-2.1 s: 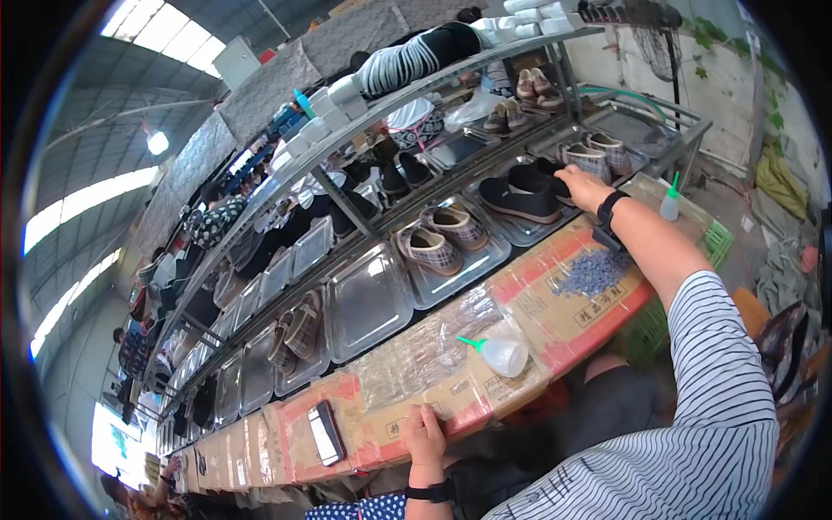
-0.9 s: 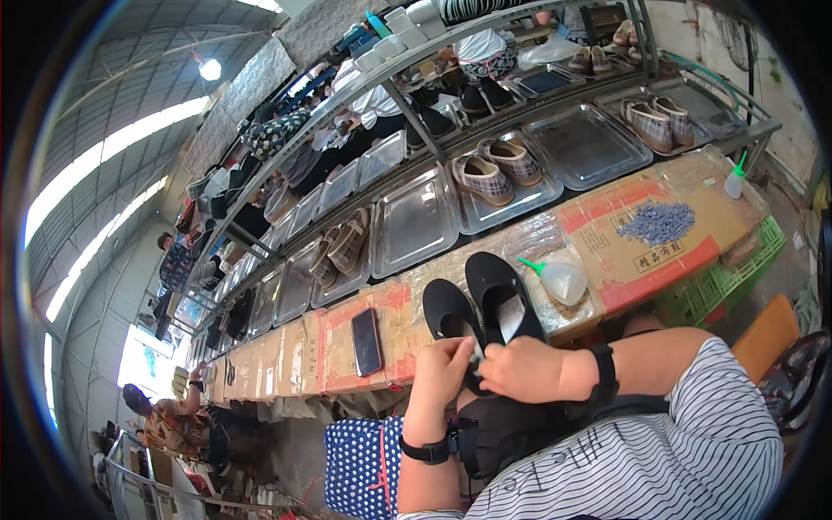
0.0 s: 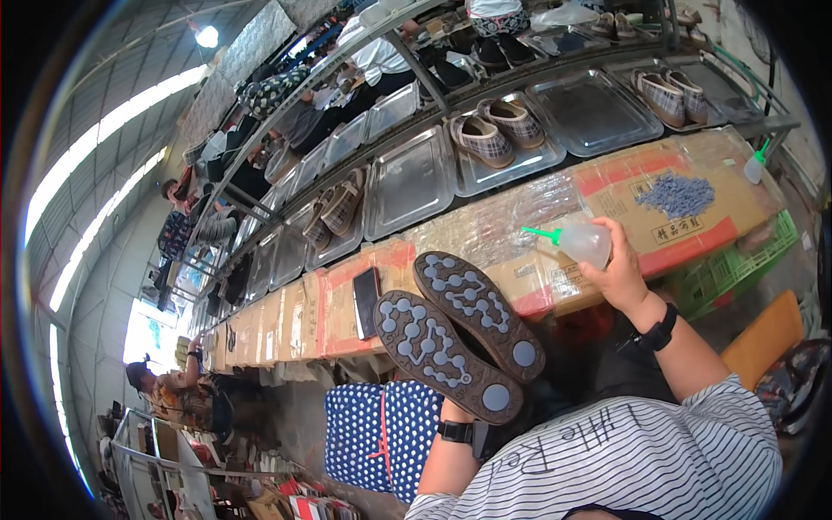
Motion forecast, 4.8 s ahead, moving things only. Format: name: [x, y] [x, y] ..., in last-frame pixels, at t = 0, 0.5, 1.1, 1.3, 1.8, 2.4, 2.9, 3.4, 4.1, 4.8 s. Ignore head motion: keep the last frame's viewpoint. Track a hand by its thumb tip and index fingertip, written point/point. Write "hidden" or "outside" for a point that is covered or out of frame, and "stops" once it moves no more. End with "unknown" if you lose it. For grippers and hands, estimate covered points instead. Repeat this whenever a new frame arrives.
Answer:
pair of black slip-on shoes: [459, 335] [439, 316] [385, 184] stops
glue bottle with green nozzle: [582, 243] [599, 233] [597, 242] [595, 241] [602, 242] [597, 243] [630, 316] [617, 335] [604, 338] [606, 341]
left hand: [446, 347]/[464, 323] [426, 322]/[442, 310] [399, 200]/[408, 197] [458, 262]/[466, 259] [466, 279]/[473, 274] [464, 281]/[472, 277] [490, 318]/[500, 321] [543, 334]/[545, 333] [541, 335]/[543, 336] [545, 329]/[549, 331]
right hand: [583, 265]/[597, 221] [600, 256]/[611, 211] [598, 262]/[612, 214] [597, 261]/[607, 215] [601, 262]/[612, 217] [598, 263]/[610, 219] [634, 335]/[635, 285] [616, 352]/[628, 315] [605, 356]/[614, 316] [613, 347]/[616, 330]

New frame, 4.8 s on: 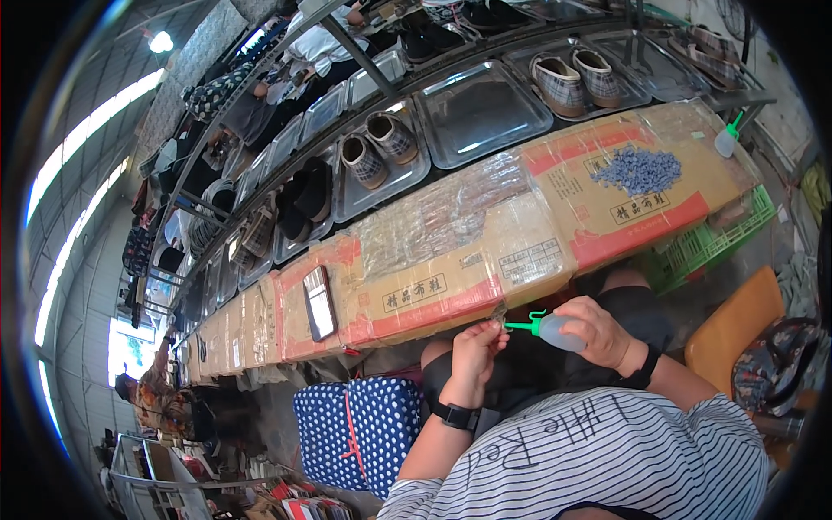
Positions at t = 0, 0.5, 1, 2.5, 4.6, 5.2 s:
glue bottle with green nozzle: [562, 330] [565, 320] [579, 322] [570, 192] [573, 169] [573, 164]
left hand: [494, 322]/[499, 324] [498, 318]/[500, 320] [498, 316]/[504, 319] [429, 254]/[441, 270] unknown
right hand: [567, 340]/[566, 325] [565, 325]/[566, 306] [581, 340]/[578, 305] [568, 212]/[580, 172] [572, 187]/[582, 153] [572, 182]/[582, 150]

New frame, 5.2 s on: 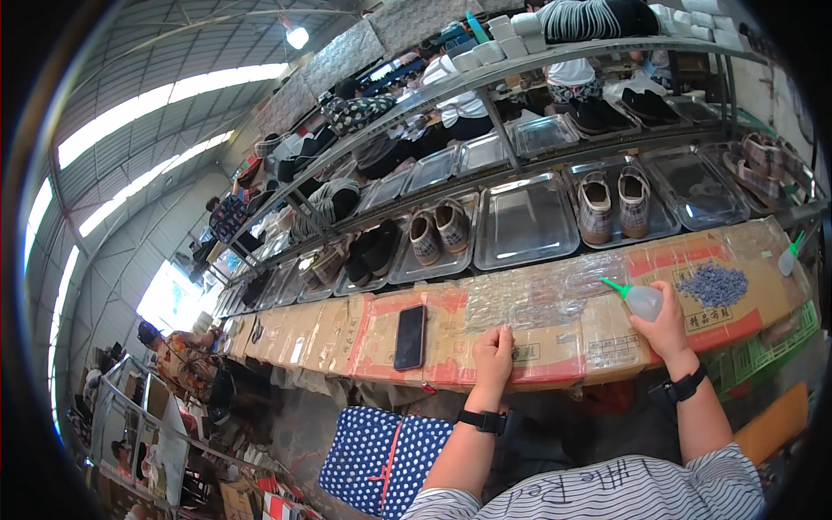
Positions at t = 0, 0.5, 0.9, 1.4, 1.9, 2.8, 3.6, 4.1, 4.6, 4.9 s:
glue bottle with green nozzle: [642, 300] [642, 299] hidden hidden hidden [620, 299] [632, 300] [634, 293] [671, 264] [671, 264]

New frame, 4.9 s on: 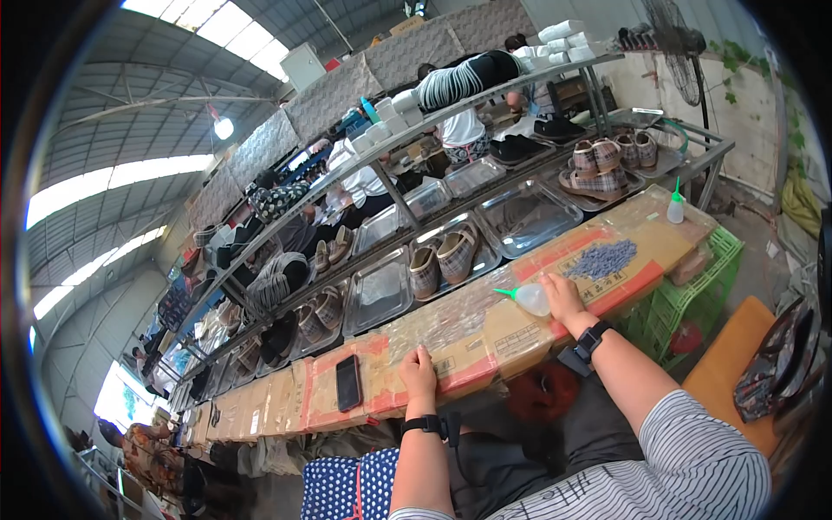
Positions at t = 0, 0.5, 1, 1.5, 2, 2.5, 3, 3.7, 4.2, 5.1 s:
left hand: [422, 344]/[430, 355] [442, 336]/[446, 353] [453, 327]/[458, 343] [462, 320]/[464, 337] [466, 314]/[468, 331] [471, 306]/[475, 324] [472, 298]/[473, 316] [475, 291]/[477, 310] [477, 288]/[478, 307] [481, 283]/[481, 303]
right hand: [545, 273]/[545, 281] [560, 261]/[560, 273] [571, 253]/[570, 264] [578, 247]/[575, 258] [582, 241]/[579, 252] [586, 236]/[582, 247] [583, 233]/[578, 244] [582, 229]/[577, 241] stops

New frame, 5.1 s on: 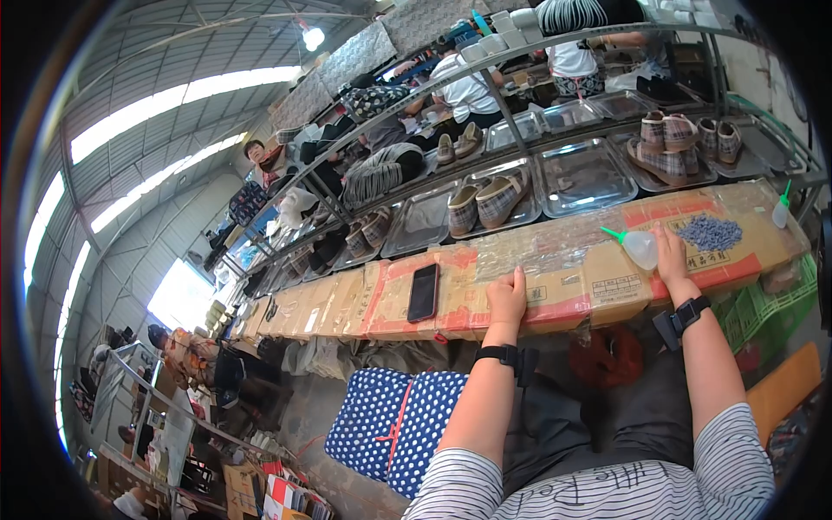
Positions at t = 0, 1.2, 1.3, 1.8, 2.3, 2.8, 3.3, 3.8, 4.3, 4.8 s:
left hand: [520, 266]/[519, 285] [524, 264]/[524, 285] [525, 265]/[525, 285] [515, 257]/[510, 279] [519, 264]/[511, 259] [520, 270]/[519, 255] [537, 265]/[540, 288] [545, 266]/[548, 288] stops
right hand: [659, 223]/[653, 235] [663, 222]/[657, 233] [665, 222]/[659, 232] [656, 210]/[653, 225] [661, 194]/[659, 210] [678, 197]/[679, 216] [687, 198]/[683, 211] [692, 198]/[690, 212] stops

